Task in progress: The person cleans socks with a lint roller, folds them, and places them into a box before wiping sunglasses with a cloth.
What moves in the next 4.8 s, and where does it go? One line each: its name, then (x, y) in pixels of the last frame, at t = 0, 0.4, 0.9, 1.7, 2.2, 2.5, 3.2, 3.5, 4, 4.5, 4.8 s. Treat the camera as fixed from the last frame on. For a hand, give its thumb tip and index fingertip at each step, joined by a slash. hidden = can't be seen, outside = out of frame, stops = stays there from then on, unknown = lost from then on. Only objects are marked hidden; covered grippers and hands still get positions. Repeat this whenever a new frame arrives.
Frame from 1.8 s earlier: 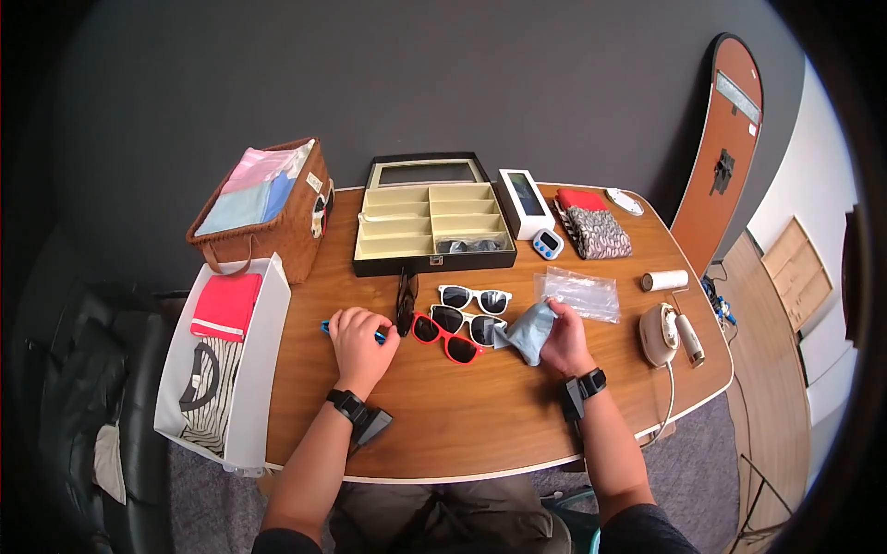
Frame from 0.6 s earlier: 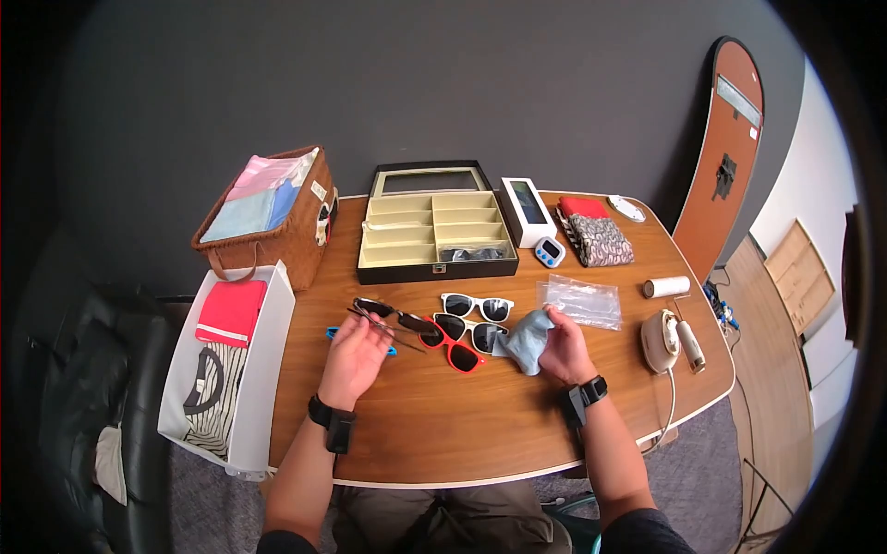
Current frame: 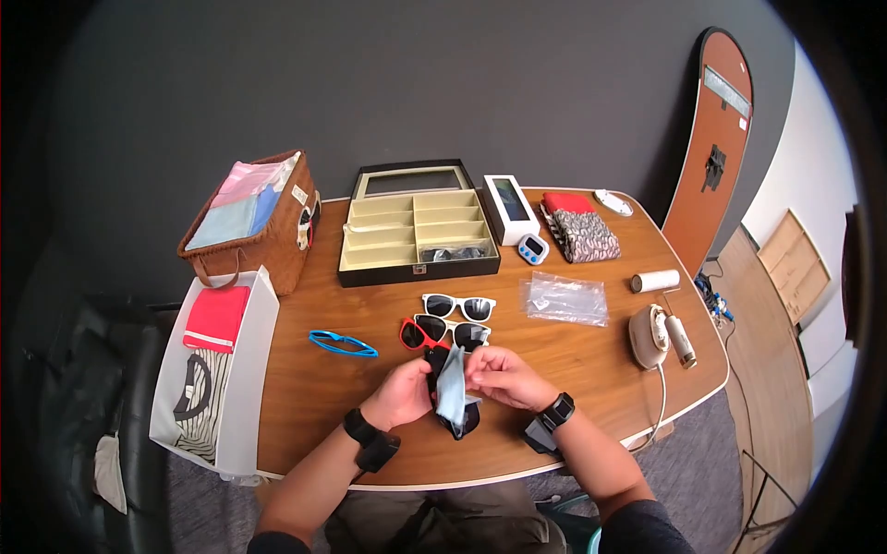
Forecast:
black sunglasses: (452, 395) (448, 384) (442, 358) (435, 406) (441, 427) (433, 402) (438, 390) (441, 390) (440, 392) (433, 377) (429, 379)
light blue cleaning cloth: (452, 385) (446, 372) (450, 361) (450, 374) (474, 388) (450, 368) (435, 340) (446, 348) (442, 357) (437, 339) (415, 345)
left hand: (432, 364)/(456, 355) (427, 353)/(448, 343) (435, 357)/(446, 354) (441, 365)/(459, 368) (464, 393)/(476, 394) (440, 369)/(455, 369) (437, 360)/(450, 347) (443, 363)/(456, 347) (441, 365)/(452, 351) (430, 351)/(444, 340) (421, 346)/(434, 332)
right hand: (475, 378)/(470, 374) (449, 374)/(460, 358) (458, 364)/(460, 343) (470, 369)/(464, 358) (490, 338)/(488, 334) (455, 386)/(441, 356) (452, 394)/(440, 348) (450, 389)/(441, 345) (443, 398)/(437, 348) (442, 378)/(436, 325) (429, 399)/(416, 339)

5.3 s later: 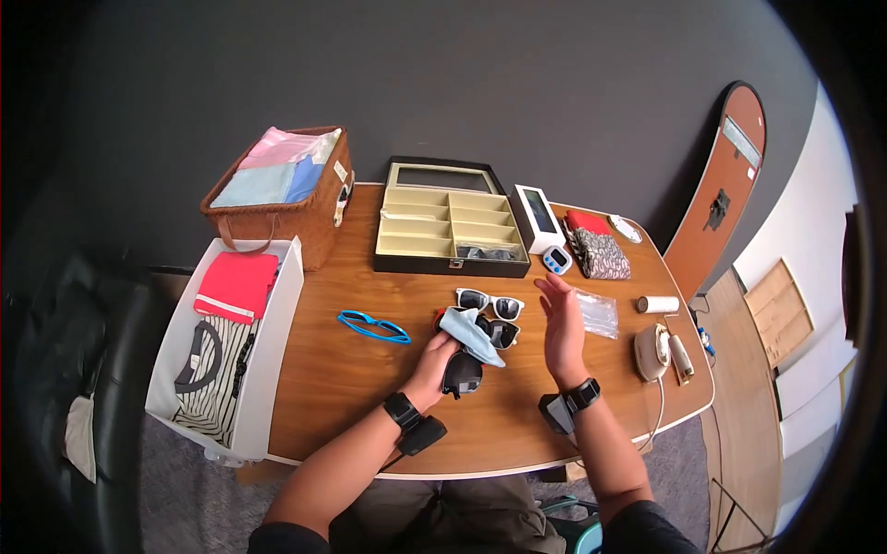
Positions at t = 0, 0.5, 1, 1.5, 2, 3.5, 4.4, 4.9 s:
light blue cleaning cloth: (470, 335) (471, 337) (472, 335) (473, 352) (477, 352) (489, 336) (476, 350) (471, 339)
right hand: (567, 292)/(548, 275) (518, 319)/(521, 302) (486, 360)/(484, 327) (479, 376)/(468, 337) (480, 387)/(467, 345) (492, 358)/(485, 323) (485, 381)/(470, 347) (478, 379)/(467, 346)

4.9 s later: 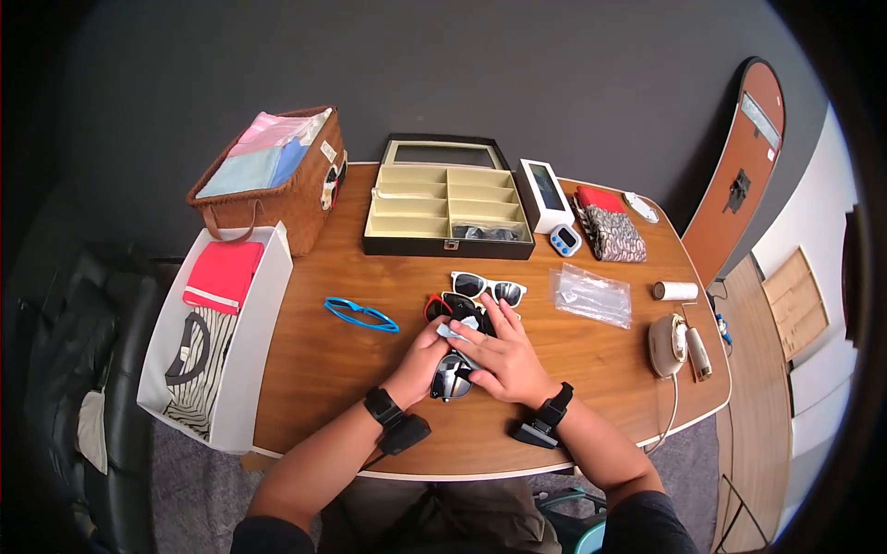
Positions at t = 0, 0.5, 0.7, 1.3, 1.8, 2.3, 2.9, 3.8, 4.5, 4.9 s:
black sunglasses: (456, 355) (455, 353) (460, 361) (455, 336) (445, 326) (453, 337) (451, 332) (451, 332) (456, 337) (453, 325)
light blue cleaning cloth: (459, 331) (481, 335) (474, 328) (442, 366) (432, 367) (430, 347) (431, 365) (445, 367) (465, 368) (443, 358)
left hand: (452, 330)/(464, 320) (452, 333)/(464, 322) (466, 334)/(478, 323) (449, 322)/(459, 315) (439, 319)/(451, 305) stops
right hand: (465, 376)/(454, 339) (485, 358)/(477, 320) (474, 358)/(468, 313) (448, 423)/(428, 376) (449, 419)/(432, 374) (449, 398)/(443, 359) (449, 411)/(439, 373) (471, 377)/(457, 349) (463, 384)/(461, 380) (445, 414)/(431, 368)

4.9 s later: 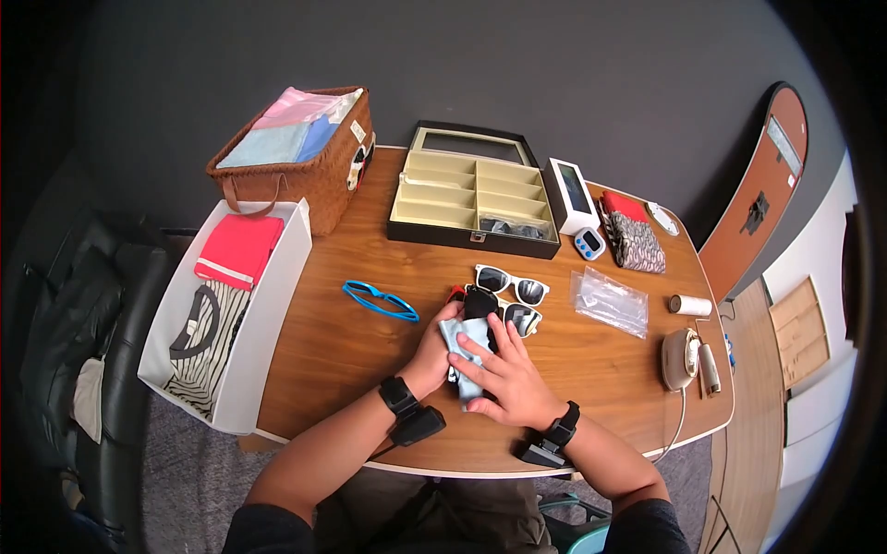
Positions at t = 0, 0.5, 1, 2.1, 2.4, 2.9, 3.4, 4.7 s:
light blue cleaning cloth: (466, 352) (463, 358) (452, 360) (476, 358) (448, 374) (453, 376) (466, 360) (461, 369)
right hand: (463, 409)/(452, 361) (463, 399)/(456, 350) (459, 415)/(445, 369) (479, 391)/(471, 348) (458, 423)/(444, 380) (469, 420)/(448, 377) (478, 391)/(459, 355) (477, 419)/(456, 387)

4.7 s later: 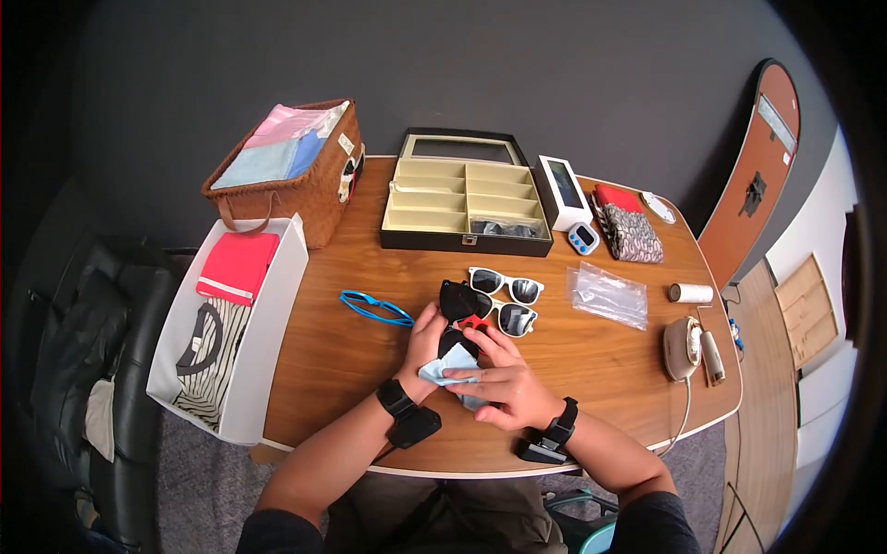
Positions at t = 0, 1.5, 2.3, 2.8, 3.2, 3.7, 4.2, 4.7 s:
black sunglasses: (460, 321) (460, 315) (489, 320) (487, 321) (489, 314) (449, 301) (458, 312) (461, 321)
light blue cleaning cloth: (455, 371) (479, 329) (528, 331) (536, 344) (534, 339) (501, 332) (498, 341) (483, 358)
left hand: (447, 311)/(458, 299) (445, 303)/(451, 308) (422, 289)/(440, 291) (442, 291)/(446, 292) (457, 306)/(459, 285) (446, 298)/(460, 296) (458, 307)/(471, 309) (464, 313)/(479, 322)
right hand: (471, 419)/(451, 389) (503, 356)/(494, 342) (533, 330)/(533, 325) (543, 320)/(532, 314) (541, 315)/(529, 310) (515, 332)/(501, 309) (505, 347)/(504, 314) (490, 362)/(492, 337)

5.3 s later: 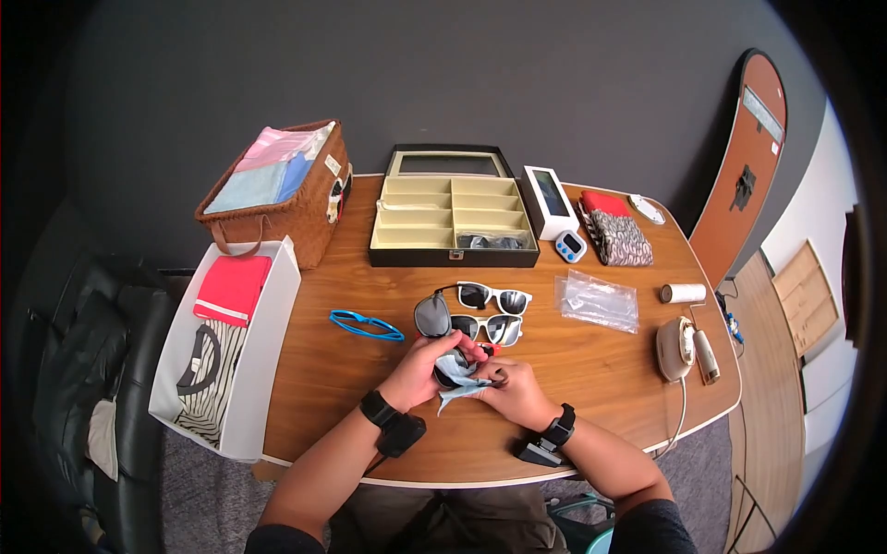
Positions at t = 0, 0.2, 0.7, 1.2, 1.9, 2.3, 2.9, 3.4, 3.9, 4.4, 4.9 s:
black sunglasses: (443, 341) (444, 337) (443, 339) (443, 340) (443, 336) (453, 343) (446, 339) (447, 340) (456, 351) (465, 373) (471, 381)
light blue cleaning cloth: (460, 378) (460, 378) (463, 379) (473, 377) (472, 369) (511, 361) (484, 356) (468, 378) (516, 361) (503, 314) (502, 334)
left hand: (454, 332)/(467, 344) (453, 331)/(466, 343) (452, 328)/(461, 341) (454, 331)/(465, 339) (454, 330)/(464, 344) (463, 334)/(474, 350) (451, 329)/(462, 333) (458, 336)/(468, 343) (470, 343)/(475, 359) (481, 368)/(482, 378) (487, 382)/(484, 399)
right hand: (465, 394)/(472, 381) (466, 390)/(474, 377) (470, 387)/(476, 374) (480, 382)/(488, 370) (475, 381)/(481, 370) (525, 365)/(533, 356) (486, 386)/(484, 363) (467, 392)/(475, 378) (512, 378)/(522, 364) (501, 334)/(495, 325) (502, 349)/(508, 342)

